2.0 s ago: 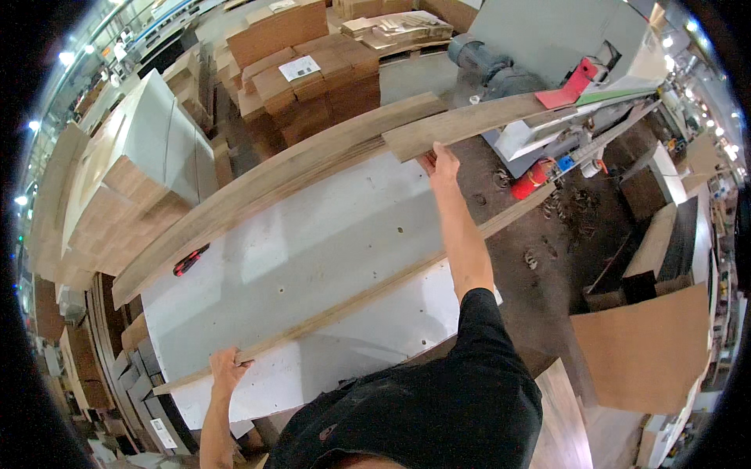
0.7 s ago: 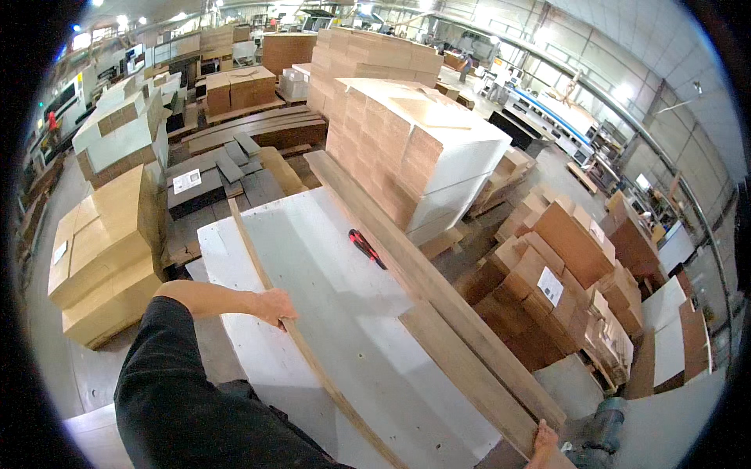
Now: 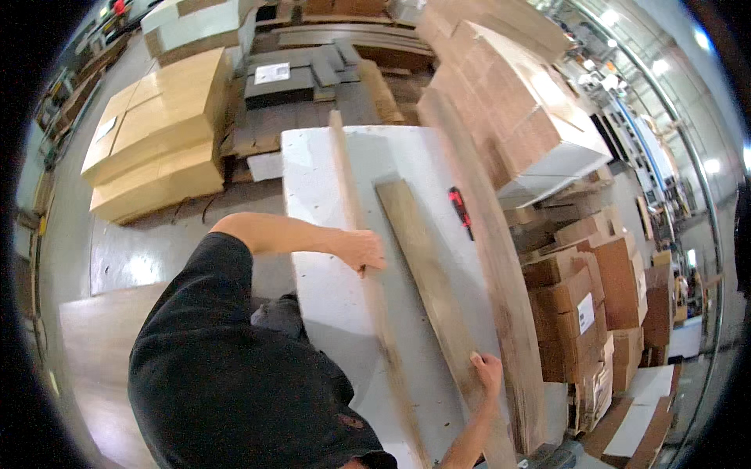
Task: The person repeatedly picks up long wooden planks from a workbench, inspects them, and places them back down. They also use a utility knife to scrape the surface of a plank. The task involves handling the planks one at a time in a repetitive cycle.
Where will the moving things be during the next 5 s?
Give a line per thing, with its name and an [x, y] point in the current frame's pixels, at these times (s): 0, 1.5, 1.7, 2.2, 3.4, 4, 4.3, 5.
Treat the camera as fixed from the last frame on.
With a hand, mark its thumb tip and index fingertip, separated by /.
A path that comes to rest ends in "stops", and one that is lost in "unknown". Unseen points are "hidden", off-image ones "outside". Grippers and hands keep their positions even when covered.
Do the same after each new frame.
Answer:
bundle of long wooden planks: [373, 293] [375, 281] [378, 305] [385, 339] [409, 394] [408, 395] [405, 387] [410, 393]
left hand: [360, 278]/[375, 264] [376, 252]/[399, 231] [343, 121]/[345, 118] [340, 113]/[344, 114] [358, 271]/[370, 258] [358, 268]/[372, 254] [360, 266]/[374, 254] [354, 262]/[373, 254]
right hand: [472, 355]/[482, 367] [375, 324]/[393, 320] [369, 307]/[383, 307] [365, 306]/[383, 310] [392, 385]/[413, 385] [398, 399]/[415, 406] [397, 398]/[414, 406] [459, 384]/[474, 385]

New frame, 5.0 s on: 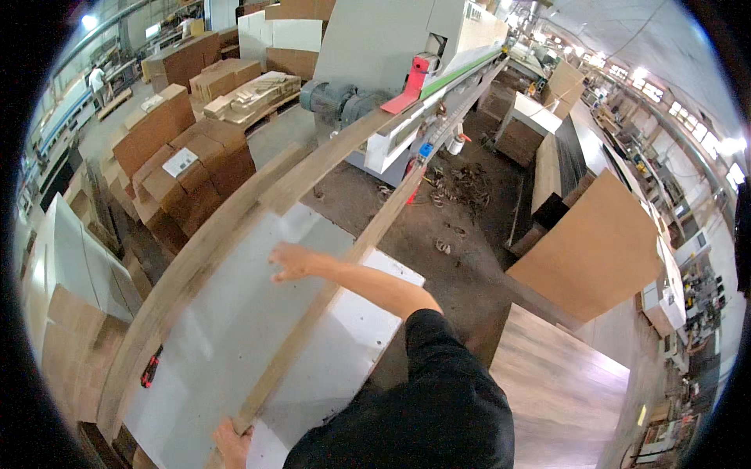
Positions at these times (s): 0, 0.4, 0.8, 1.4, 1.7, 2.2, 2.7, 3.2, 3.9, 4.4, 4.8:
bundle of long wooden planks: [315, 311] [325, 308] [315, 339] [321, 359] [294, 388] [267, 401] [257, 406] [251, 409] [297, 342] [311, 316] [309, 316]
long wooden plank: [358, 132] [347, 127] [302, 133] [276, 198] [259, 239] [215, 334] [203, 408] [211, 422] hidden hidden hidden
left hand: [251, 432]/[233, 422] [251, 428]/[232, 421] [256, 441]/[238, 435] [264, 451]/[247, 437] [264, 440]/[248, 431] [263, 429]/[247, 423] [263, 421]/[248, 418] [262, 416]/[242, 410] [254, 428]/[231, 418] [247, 433]/[225, 417] [247, 431]/[223, 412]
right hand: [275, 282]/[271, 264] [234, 250]/[235, 234] [195, 272]/[204, 271] [294, 183]/[297, 182] [302, 174]/[315, 169] [255, 258]/[258, 248] [252, 335]/[246, 332] [263, 334]/[258, 331] [299, 355]/[285, 331] [310, 346]/[302, 324] [307, 346]/[298, 323]

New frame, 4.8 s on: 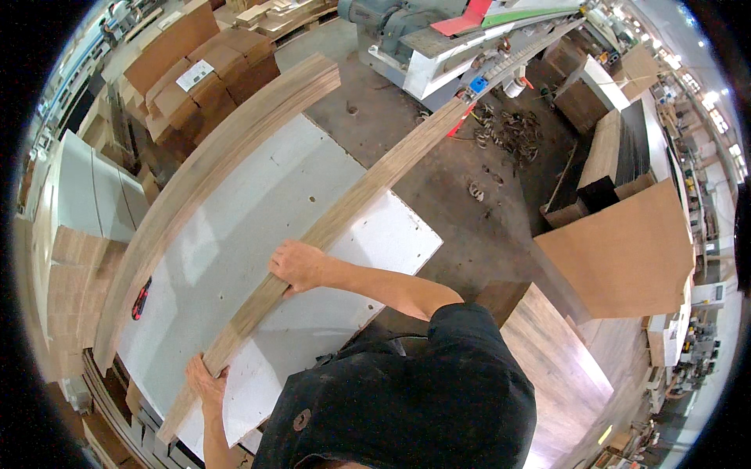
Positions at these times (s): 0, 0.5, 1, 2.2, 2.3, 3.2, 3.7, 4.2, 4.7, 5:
bundle of long wooden planks: [299, 258] [306, 247] [310, 242] [310, 243] [302, 250] [299, 279] [313, 274] [310, 275] [269, 320] [255, 330]
long wooden plank: hidden hidden hidden [414, 46] [414, 46] [414, 46] [418, 47] [386, 61] [336, 108] [317, 117]
left hand: [224, 372]/[201, 354] [223, 369]/[203, 359] [225, 367]/[202, 356] [224, 371]/[204, 362] [222, 368]/[203, 360] [232, 372]/[209, 361] [232, 379]/[211, 366] [231, 376]/[212, 364] [237, 374]/[215, 363] [238, 368]/[217, 361]
right hand: [289, 296]/[283, 269] [287, 295]/[281, 269] [288, 294]/[281, 268] [286, 297]/[280, 272] [289, 296]/[281, 270] [278, 146]/[280, 125] [248, 137]/[261, 135] [212, 170]/[225, 170] [321, 83]/[326, 79] [313, 83]/[331, 80]

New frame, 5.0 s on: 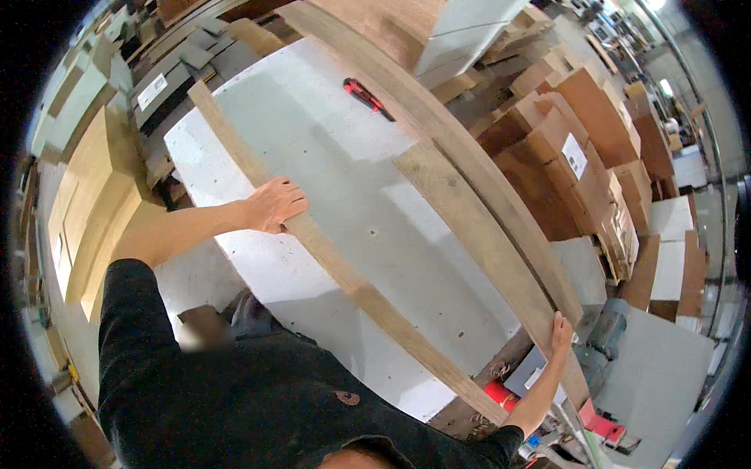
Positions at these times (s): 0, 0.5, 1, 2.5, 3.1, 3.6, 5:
bundle of long wooden planks: [334, 265] [326, 242] [303, 215] [309, 214] [319, 229] [313, 218] [303, 255]
long wooden plank: [516, 281] [439, 216] [368, 194] hidden hidden hidden hidden
left hand: [287, 231]/[297, 210] [304, 235]/[309, 211] [308, 236]/[336, 192] [309, 238]/[329, 207] [294, 231]/[322, 199] [195, 130]/[207, 81] [143, 82]/[163, 45]
right hand: [558, 314]/[557, 325] [470, 251]/[485, 253] [371, 237]/[373, 227] [357, 254]/[363, 243] [329, 261]/[349, 239] [340, 281]/[360, 259] [377, 349]/[401, 319]

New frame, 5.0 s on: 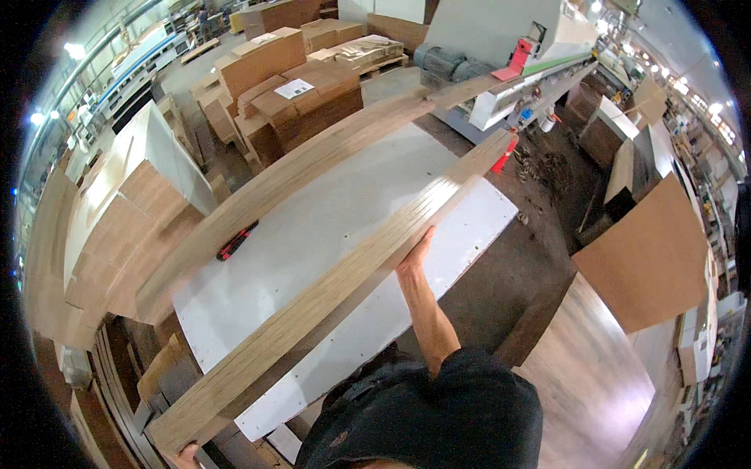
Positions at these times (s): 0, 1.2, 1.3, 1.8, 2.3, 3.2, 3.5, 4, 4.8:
bundle of long wooden planks: [358, 270] [480, 412] [481, 416] [513, 415] [541, 419] [544, 425] [547, 423] [547, 428] hidden
left hand: [192, 437]/[158, 417] [257, 301]/[254, 272] [267, 295]/[265, 269] [358, 305]/[353, 290] [459, 348]/[448, 336] [513, 384]/[497, 376] [517, 383]/[502, 377] [510, 383]/[497, 374] [467, 309]/[461, 300]
right hand: [437, 228]/[414, 214] [507, 428]/[491, 411] [503, 433]/[489, 417] [538, 434]/[518, 431] [556, 437]/[544, 433] [564, 442]/[553, 444] [565, 442]/[555, 443] [563, 440]/[556, 442] [456, 384]/[451, 378]

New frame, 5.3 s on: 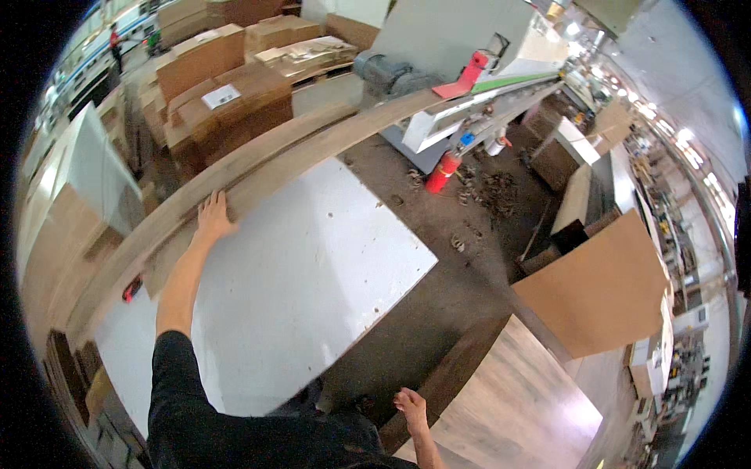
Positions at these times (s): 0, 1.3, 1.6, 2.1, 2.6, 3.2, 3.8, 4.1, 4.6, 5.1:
long wooden plank: [317, 148] [312, 290] [303, 301] [282, 315] [275, 329] [250, 326] [237, 356] [231, 354] [249, 351] [171, 410]
left hand: [235, 228]/[220, 193] [199, 398]/[193, 392] [190, 394]/[181, 391] [184, 373]/[178, 390] [184, 400]/[173, 396] [197, 388]/[190, 381] [220, 380]/[215, 375] [224, 375]/[217, 369] [222, 370]/[217, 365] [186, 415]/[172, 409]
right hand: [400, 393]/[401, 389] [320, 281]/[297, 279] [323, 299]/[304, 291] [304, 308]/[297, 312] [313, 306]/[296, 303] [305, 322]/[297, 328] [325, 322]/[310, 297] [334, 308]/[307, 294] [333, 288]/[329, 284] [196, 290]/[183, 283]

